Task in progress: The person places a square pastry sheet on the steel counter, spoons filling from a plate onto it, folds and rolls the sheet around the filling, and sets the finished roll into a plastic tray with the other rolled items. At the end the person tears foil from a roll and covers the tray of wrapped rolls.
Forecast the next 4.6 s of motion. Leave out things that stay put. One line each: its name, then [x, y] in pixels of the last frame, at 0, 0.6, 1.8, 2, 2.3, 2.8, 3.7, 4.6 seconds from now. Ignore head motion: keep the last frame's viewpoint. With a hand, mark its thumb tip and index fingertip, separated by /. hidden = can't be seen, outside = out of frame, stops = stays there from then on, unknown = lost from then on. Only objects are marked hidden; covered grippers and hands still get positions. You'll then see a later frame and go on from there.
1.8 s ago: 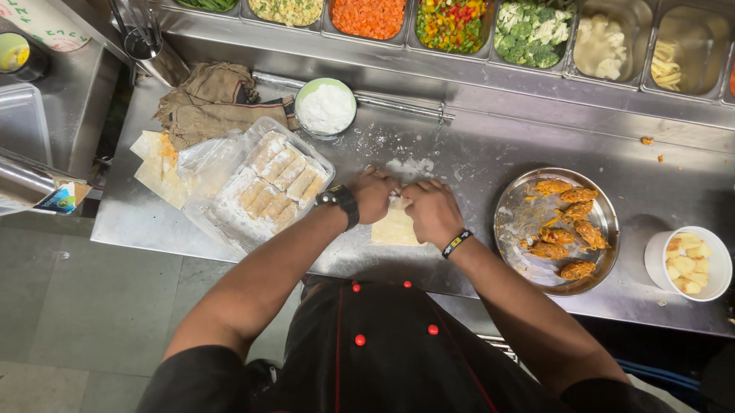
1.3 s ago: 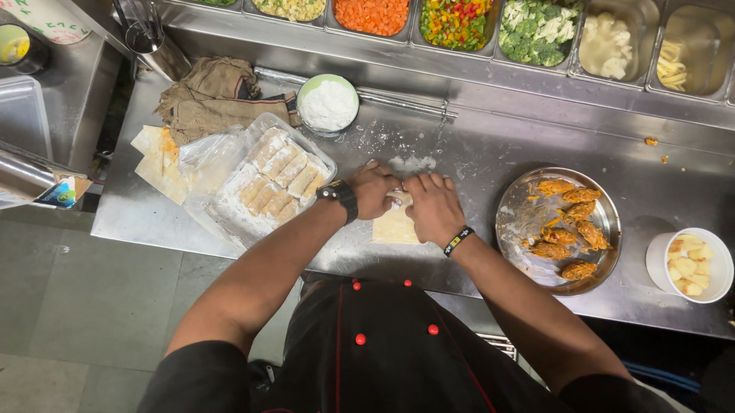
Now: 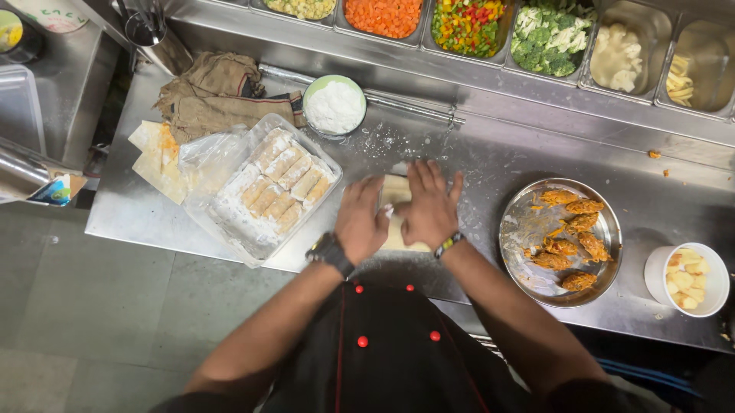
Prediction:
rolled pastry spring roll: [396, 189] [408, 186] [433, 191] [432, 202] [433, 213] [437, 201] [436, 187] [439, 211]
left hand: [382, 212]/[380, 179] [405, 169]/[419, 171] [451, 208]/[444, 193] [450, 226]/[443, 209] [448, 238]/[443, 219] [457, 221]/[450, 209] [439, 199]/[443, 173] [444, 225]/[455, 206]
right hand: [408, 233]/[403, 203] [435, 185]/[428, 169] [482, 230]/[479, 210] [468, 229]/[463, 209] [464, 235]/[462, 217] [460, 258]/[457, 197] [454, 210]/[445, 180] [458, 215]/[451, 202]

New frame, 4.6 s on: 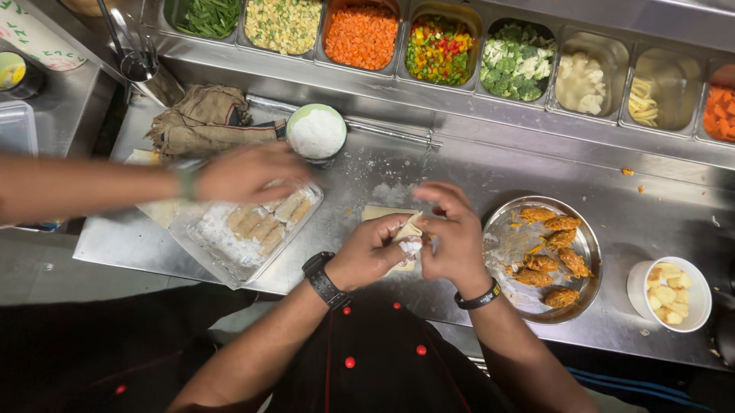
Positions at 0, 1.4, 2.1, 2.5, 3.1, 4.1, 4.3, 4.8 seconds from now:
rolled pastry spring roll: [408, 231] [430, 233] [404, 209] [420, 238] [409, 240] [410, 237] [415, 231] [405, 238]
left hand: [414, 244]/[425, 226] [437, 249]/[436, 225] [418, 228]/[417, 193] [415, 258]/[432, 236] [403, 260]/[414, 230] [414, 249]/[421, 216] [415, 245]/[418, 219] [401, 231]/[410, 217]
right hand: [425, 235]/[416, 222] [544, 134]/[543, 114] [497, 205]/[491, 193] [434, 245]/[442, 243] [432, 270]/[437, 246] [425, 289]/[431, 280] [439, 266]/[440, 251] [432, 261]/[431, 248]

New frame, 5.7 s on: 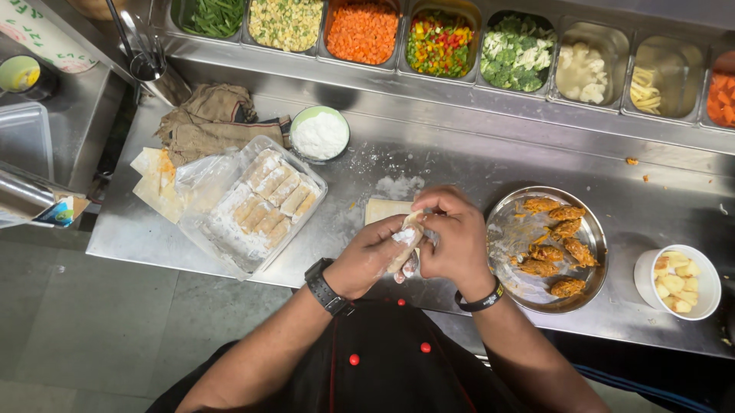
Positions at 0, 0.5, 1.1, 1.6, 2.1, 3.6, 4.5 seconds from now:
rolled pastry spring roll: [407, 241] [386, 244] [306, 172] [316, 145] [325, 123] [245, 246] [254, 249]
left hand: [408, 234]/[426, 229] [384, 220]/[397, 212] [323, 184]/[317, 160] [322, 127]/[321, 118] [331, 131]/[323, 110] [231, 228]/[229, 226] [235, 241]/[226, 239]
right hand: [428, 232]/[421, 221] [413, 268]/[409, 255] [443, 266]/[436, 219] [496, 315]/[495, 301] [506, 306]/[507, 289] [482, 266]/[478, 252] [474, 264]/[468, 249]

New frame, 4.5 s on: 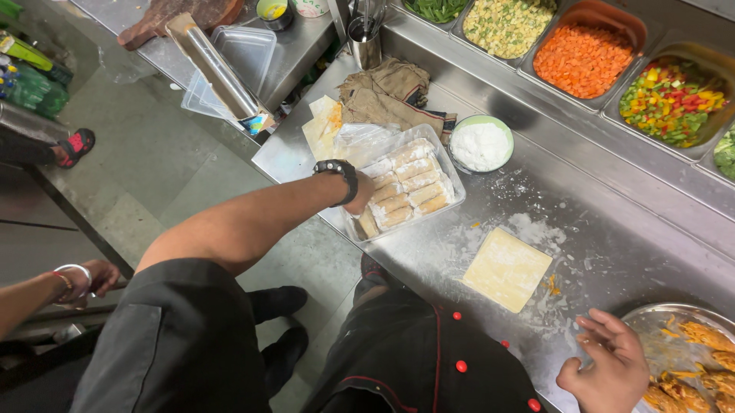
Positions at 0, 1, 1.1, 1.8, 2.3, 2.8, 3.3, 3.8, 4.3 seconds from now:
orange filling portion: [705, 335] [705, 335] [705, 335] [705, 335] [705, 335] [705, 335] [705, 335] [645, 317] [660, 372]
left hand: [353, 207]/[346, 201] [350, 199]/[355, 193] [353, 204]/[358, 198] [409, 259]/[420, 237] [398, 275]/[406, 257] [431, 267]/[441, 256] [426, 268]/[432, 255] [443, 275]/[452, 262] [455, 269]/[460, 260]
right hand: [577, 355]/[578, 335] [579, 355]/[580, 338] [577, 355]/[579, 337] outside outside [467, 292]/[468, 274] [666, 346]/[696, 326] [621, 332]/[635, 326] [682, 386]/[659, 360]

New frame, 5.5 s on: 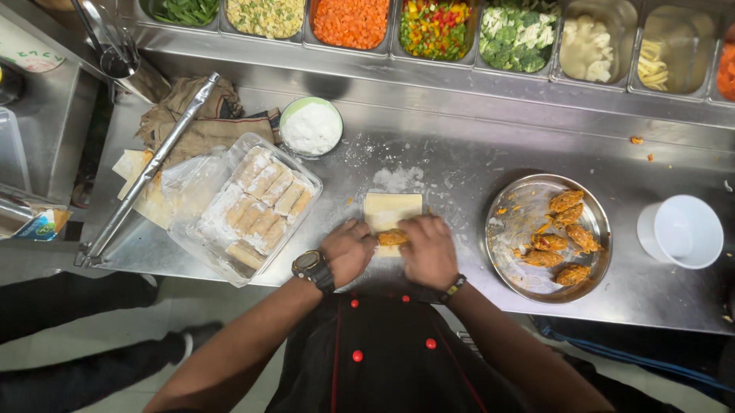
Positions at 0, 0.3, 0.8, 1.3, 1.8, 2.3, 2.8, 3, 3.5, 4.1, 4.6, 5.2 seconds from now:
orange filling portion: [392, 237] [392, 238] [392, 238] [396, 237] [401, 225] hidden hidden hidden hidden hidden hidden hidden
left hand: [369, 250]/[372, 246] [366, 247]/[373, 239] [369, 247]/[373, 241] [376, 250]/[377, 237] [385, 233]/[392, 226] [384, 215]/[389, 214] [382, 220]/[385, 211] [385, 219]/[386, 213] [378, 210]/[388, 198] [384, 224]/[390, 205] [384, 220]/[388, 203] [385, 216]/[392, 197]
right hand: [405, 250]/[400, 231] [423, 268]/[421, 261] [418, 254]/[417, 246] [428, 258]/[420, 249] [429, 244]/[418, 233] [401, 242]/[392, 223] [408, 238]/[398, 226] [411, 240]/[401, 227] [407, 231]/[397, 218] [404, 225]/[400, 211] [404, 224]/[399, 205] [416, 222]/[404, 210]

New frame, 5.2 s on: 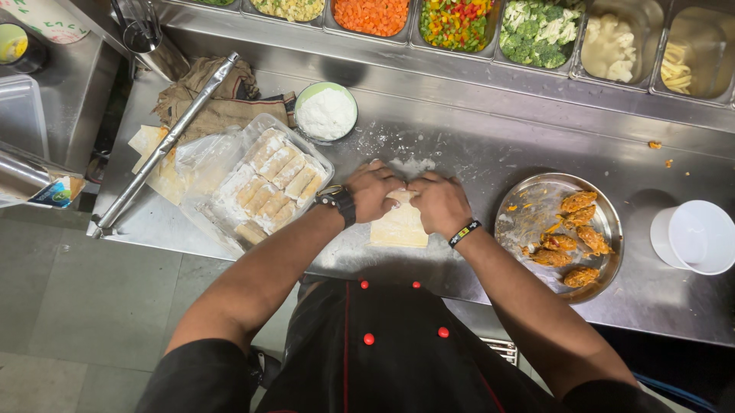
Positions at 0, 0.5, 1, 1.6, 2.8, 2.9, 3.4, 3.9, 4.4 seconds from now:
square pastry sheet: [401, 196] [391, 177] [388, 178] [413, 192] [409, 172] [412, 173] [412, 173] [419, 167] [414, 166]
left hand: [394, 205]/[401, 187] [379, 176]/[382, 148] [390, 177]/[393, 174] [442, 204]/[425, 200] [432, 180]/[421, 179] [435, 181]/[422, 178] [431, 180]/[419, 162] [425, 179]/[419, 160] [413, 175]/[418, 149]
right hand: [424, 212]/[413, 200] [404, 236]/[396, 208] [413, 183]/[405, 168] [566, 94]/[566, 67] [425, 245]/[421, 184] [423, 243]/[422, 172] [427, 236]/[419, 196] [438, 189]/[427, 159] [437, 194]/[435, 179]

